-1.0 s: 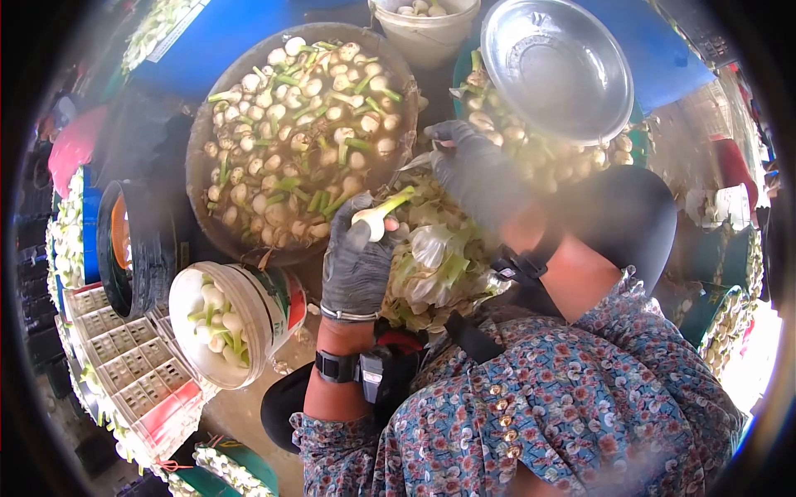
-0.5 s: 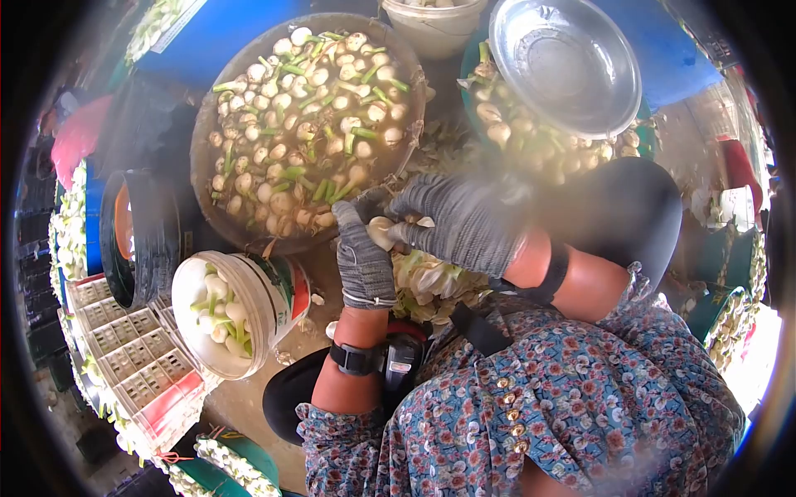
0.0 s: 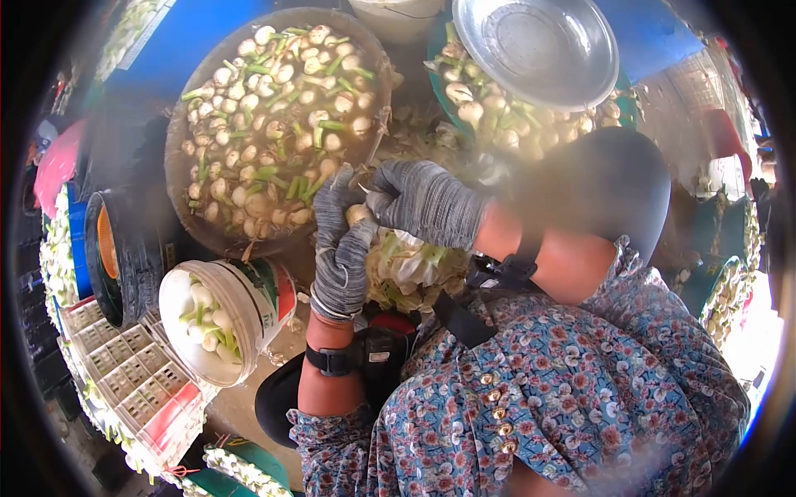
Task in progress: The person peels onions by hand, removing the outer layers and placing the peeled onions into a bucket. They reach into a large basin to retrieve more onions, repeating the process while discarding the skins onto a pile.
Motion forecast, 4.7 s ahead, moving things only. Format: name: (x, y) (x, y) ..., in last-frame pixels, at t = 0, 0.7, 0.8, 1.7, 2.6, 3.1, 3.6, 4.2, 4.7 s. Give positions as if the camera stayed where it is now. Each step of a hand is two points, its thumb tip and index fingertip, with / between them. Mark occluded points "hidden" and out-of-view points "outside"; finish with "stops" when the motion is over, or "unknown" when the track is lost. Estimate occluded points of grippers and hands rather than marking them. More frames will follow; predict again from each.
white onion with green stalk: (359, 215) (369, 214) (370, 211) (370, 192) hidden hidden hidden hidden hidden
white onion with green stalk: hidden hidden hidden hidden hidden (344, 144) (339, 198) (343, 198) (346, 210)
left hand: (367, 221)/(348, 172) (381, 228)/(355, 177) (383, 228)/(348, 169) (361, 204)/(363, 173) (352, 120)/(355, 117) (343, 151)/(338, 132) (346, 216)/(327, 183) (336, 208)/(335, 176) (349, 208)/(350, 188)
right hand: (374, 203)/(387, 197) (379, 208)/(386, 198) (377, 200)/(383, 191) (379, 177)/(380, 178) (393, 223)/(396, 212) (374, 152)/(377, 144) (366, 178)/(368, 173) (408, 135)/(419, 129) (367, 193)/(361, 182)

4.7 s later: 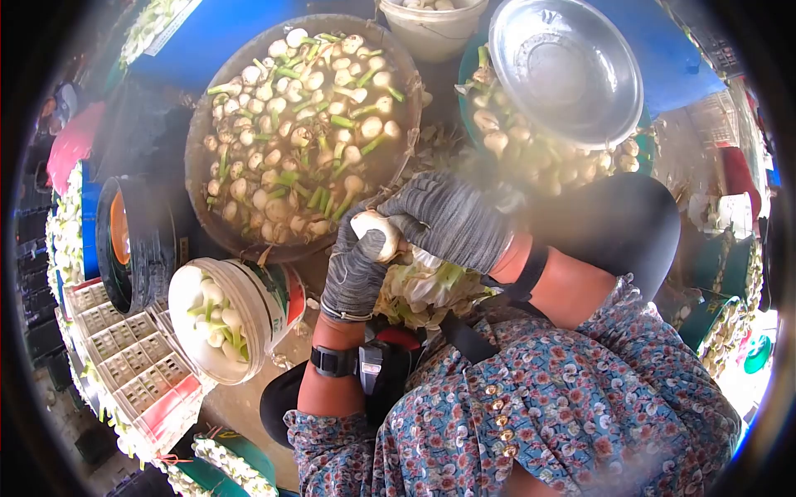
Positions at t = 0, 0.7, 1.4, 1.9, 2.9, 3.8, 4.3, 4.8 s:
white onion with green stalk: (374, 235) (392, 239) (338, 268) (330, 278) hidden hidden hidden hidden
small white onion with green stalk: hidden hidden hidden hidden hidden (368, 212) (376, 227) (364, 225)
left hand: (378, 233)/(378, 212) (419, 251)/(392, 202) (340, 277)/(331, 237) (324, 280)/(316, 250) (345, 173)/(344, 181) (375, 228)/(360, 196) (384, 242)/(368, 211) (367, 244)/(354, 205)
right hand: (397, 222)/(392, 209) (399, 212)/(395, 208) (396, 204)/(399, 191) (379, 276)/(353, 237) (404, 246)/(421, 238) (395, 196)/(395, 189) (397, 214)/(402, 201) (416, 172)/(421, 167)

